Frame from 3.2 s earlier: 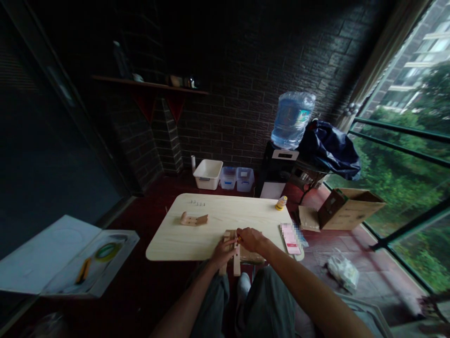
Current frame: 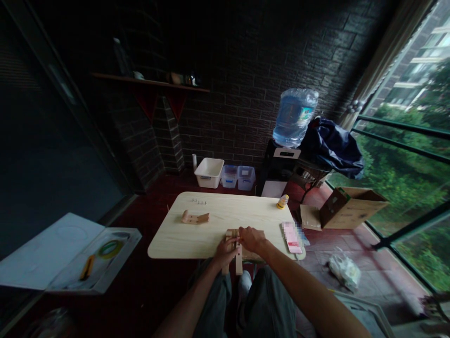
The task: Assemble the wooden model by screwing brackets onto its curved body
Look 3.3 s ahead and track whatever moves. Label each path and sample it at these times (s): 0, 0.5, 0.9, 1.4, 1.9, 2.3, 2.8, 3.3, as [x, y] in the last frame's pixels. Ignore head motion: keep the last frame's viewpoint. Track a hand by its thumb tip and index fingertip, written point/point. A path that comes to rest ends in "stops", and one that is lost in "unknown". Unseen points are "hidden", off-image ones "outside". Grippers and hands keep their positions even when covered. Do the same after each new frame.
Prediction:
right hand: [241, 241]/[242, 235] [243, 241]/[241, 236] [240, 241]/[242, 235] [240, 241]/[242, 235] [240, 241]/[241, 235] [242, 242]/[241, 236] [241, 241]/[242, 236] [254, 236]/[255, 237]

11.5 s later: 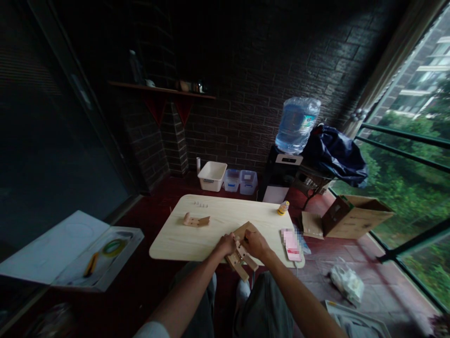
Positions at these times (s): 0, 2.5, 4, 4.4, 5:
curved wooden model with brackets: [243, 250] hidden [243, 239] stops
small metal screw: hidden hidden hidden [246, 219] [258, 224]
left hand: [237, 243]/[235, 241] [206, 203]/[208, 201] [243, 231]/[243, 236] [247, 218]/[246, 219] [258, 225]/[260, 225]

